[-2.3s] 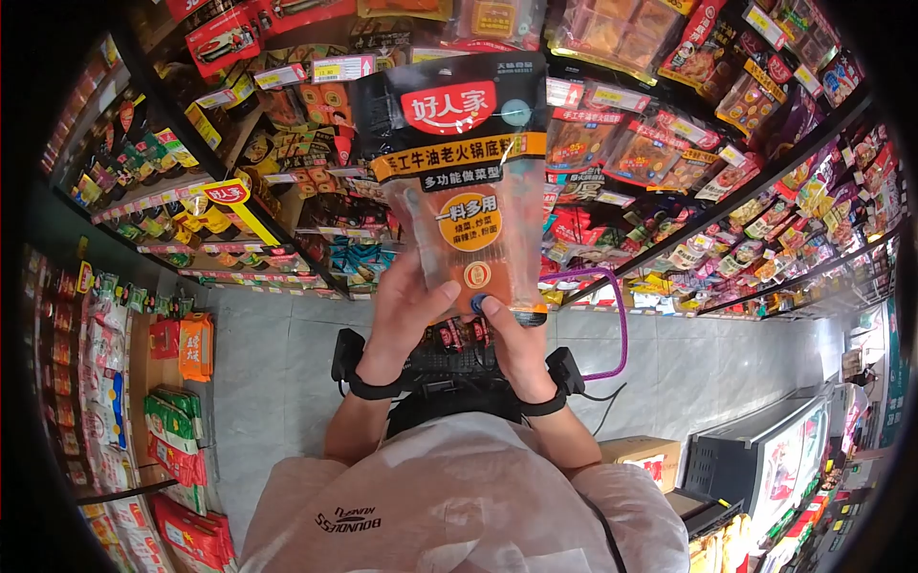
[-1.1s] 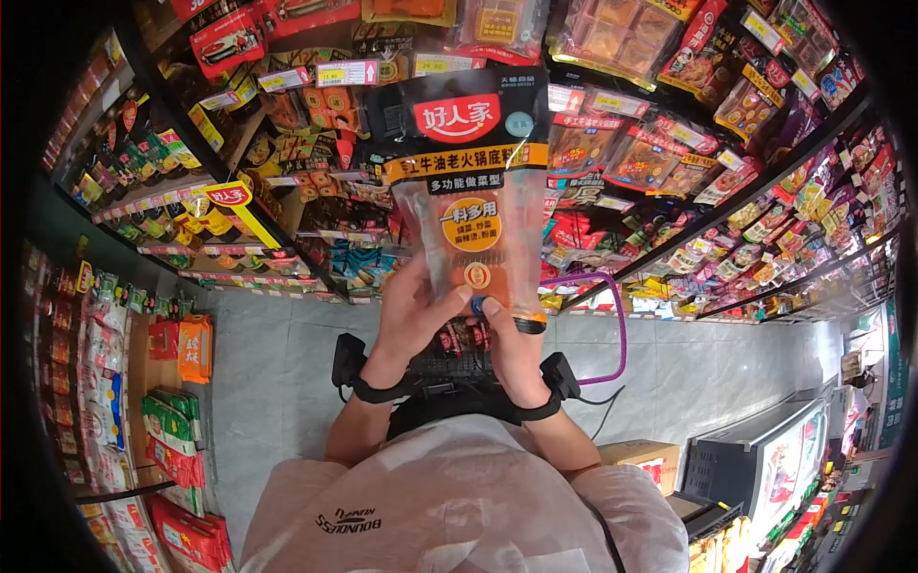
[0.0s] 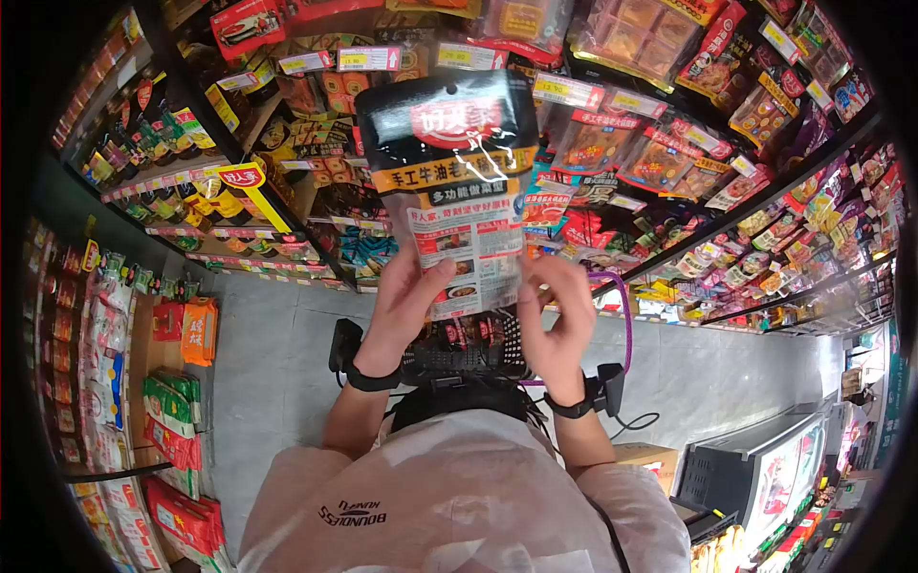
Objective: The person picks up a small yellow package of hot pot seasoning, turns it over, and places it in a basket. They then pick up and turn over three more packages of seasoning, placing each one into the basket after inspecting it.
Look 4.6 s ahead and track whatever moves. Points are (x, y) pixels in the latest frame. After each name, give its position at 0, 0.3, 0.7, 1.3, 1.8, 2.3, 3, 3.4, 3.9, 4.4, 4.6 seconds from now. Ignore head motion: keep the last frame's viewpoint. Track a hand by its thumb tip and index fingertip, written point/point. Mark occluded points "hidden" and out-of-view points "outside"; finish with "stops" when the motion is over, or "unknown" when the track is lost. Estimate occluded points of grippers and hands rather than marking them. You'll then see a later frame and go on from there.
black and yellow hot pot seasoning packet: (456, 198) (488, 227) (489, 248) (504, 258) (504, 256) (503, 250) (481, 226) (488, 218) (482, 207) stops
left hand: (449, 262)/(453, 231) (466, 304)/(476, 268) (457, 320)/(470, 280) (465, 326)/(479, 289) (465, 326)/(482, 288) (464, 321)/(480, 285) (457, 290)/(463, 255) (463, 272)/(475, 234) (443, 243)/(459, 216) stops
right hand: (525, 292)/(532, 260) (525, 268)/(538, 247) (541, 258)/(551, 205) (555, 274)/(564, 220) (553, 276)/(564, 224) (531, 291)/(552, 224) (521, 288)/(526, 231) (531, 290)/(532, 236) (540, 291)/(534, 255) (544, 295)/(539, 258) (544, 297)/(540, 256)

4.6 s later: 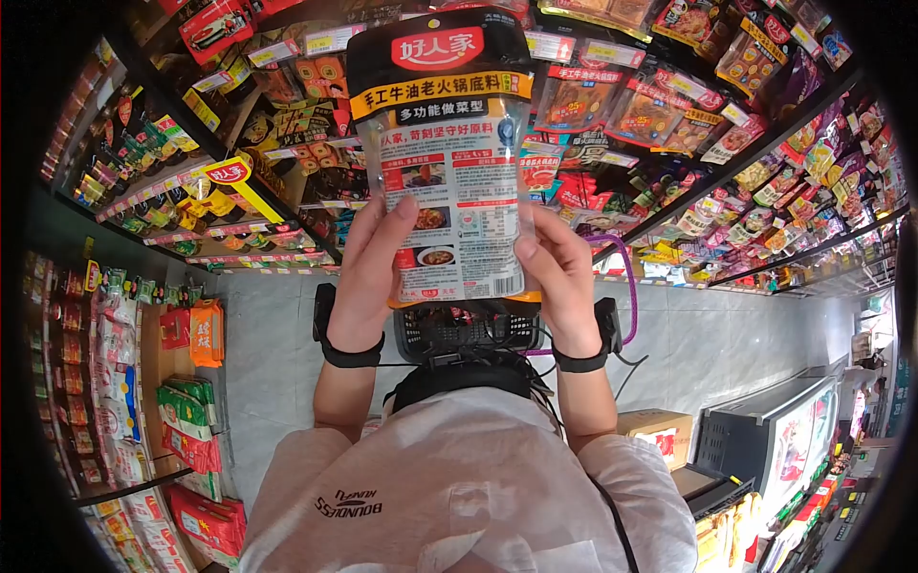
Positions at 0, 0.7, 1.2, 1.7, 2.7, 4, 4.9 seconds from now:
black and yellow hot pot seasoning packet: (446, 158) (437, 160) (433, 157) (437, 165) (456, 174) (438, 212) (468, 243)
left hand: (404, 200)/(423, 175) (391, 205)/(413, 184) (382, 208)/(412, 188) (388, 218)/(416, 191) (421, 246)/(442, 220) (388, 237)/(453, 208) (404, 246)/(469, 224)
right hand: (518, 247)/(512, 204) (507, 257)/(500, 199) (496, 254)/(490, 193) (492, 253)/(487, 195) (487, 255)/(486, 211) (467, 297)/(457, 261) (523, 220)/(547, 151)

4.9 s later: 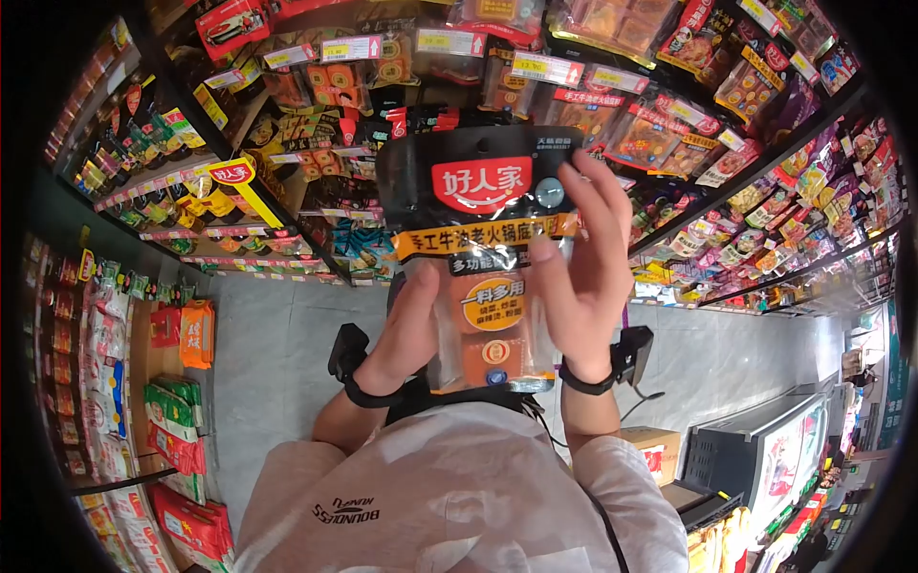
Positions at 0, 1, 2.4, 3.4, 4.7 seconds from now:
black and yellow hot pot seasoning packet: (485, 258) (486, 276) (479, 244) (470, 216) (459, 217)
left hand: (423, 258)/(482, 240) (399, 241)/(424, 216) (442, 254)/(463, 245) (408, 254)/(452, 241) (443, 290)/(451, 258)
right hand: (539, 239)/(565, 177) (531, 240)/(575, 170) (561, 230)/(578, 162) (520, 226)/(537, 209) (505, 279)/(518, 221)

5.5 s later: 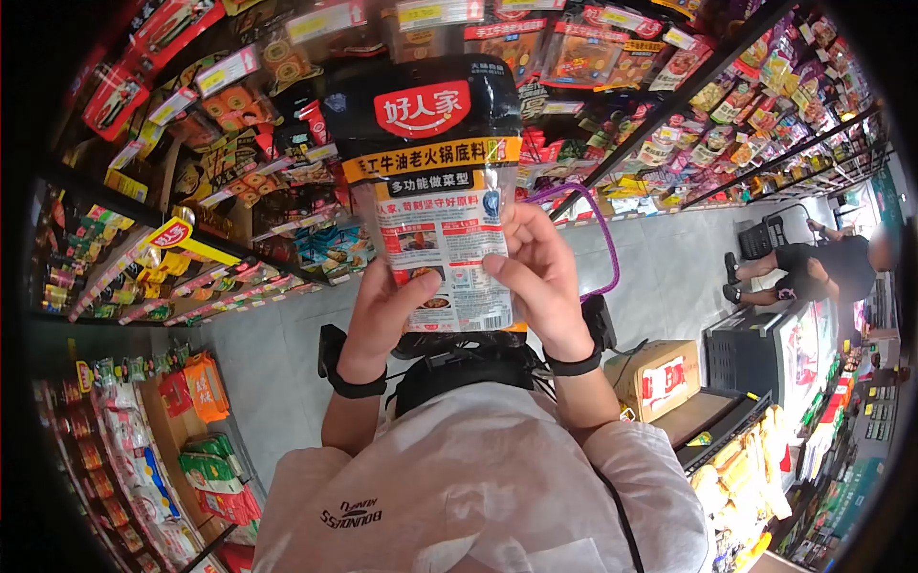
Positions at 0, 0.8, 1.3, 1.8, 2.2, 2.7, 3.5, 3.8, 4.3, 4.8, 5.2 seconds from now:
black and yellow hot pot seasoning packet: (438, 198) (452, 257) (470, 273) (468, 266) (472, 274) (472, 274) (472, 274) (472, 274) (472, 274) hidden hidden
black and red hot pot seasoning packet: (506, 47) (506, 47) (506, 47) (506, 47) (506, 47) (506, 47) (529, 13) (538, 19) (568, 27) (497, 86) (429, 108)
left hand: (430, 277)/(431, 240) (460, 264)/(459, 248) (422, 310)/(422, 308) (402, 340)/(406, 343) (413, 323)/(417, 327) (422, 281)/(426, 285) (485, 68)/(471, 56) (512, 67)/(498, 64) (504, 96)/(503, 91) (466, 156)/(464, 145) (425, 195)/(421, 171)
right hand: (488, 264)/(498, 217) (478, 234)/(480, 216) (476, 264)/(478, 266) (479, 250)/(480, 249) (479, 270)/(480, 271) (515, 280)/(510, 284) (490, 167)/(478, 163) (515, 180)/(504, 175) (547, 189)/(536, 183) (525, 197)/(514, 189) (475, 225)/(470, 198)

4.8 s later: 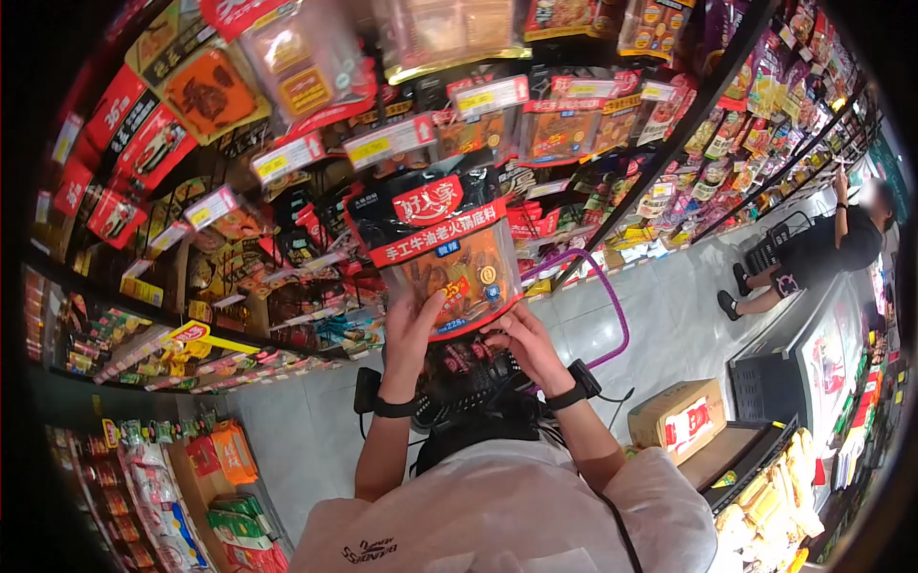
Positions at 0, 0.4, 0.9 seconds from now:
black and red hot pot seasoning packet: (442, 252) (427, 281) (429, 290)
left hand: (438, 293)/(438, 276) (401, 343)/(397, 314) (425, 360)/(426, 324)
right hand: (504, 317)/(495, 305) (451, 364)/(447, 331) (446, 384)/(439, 344)

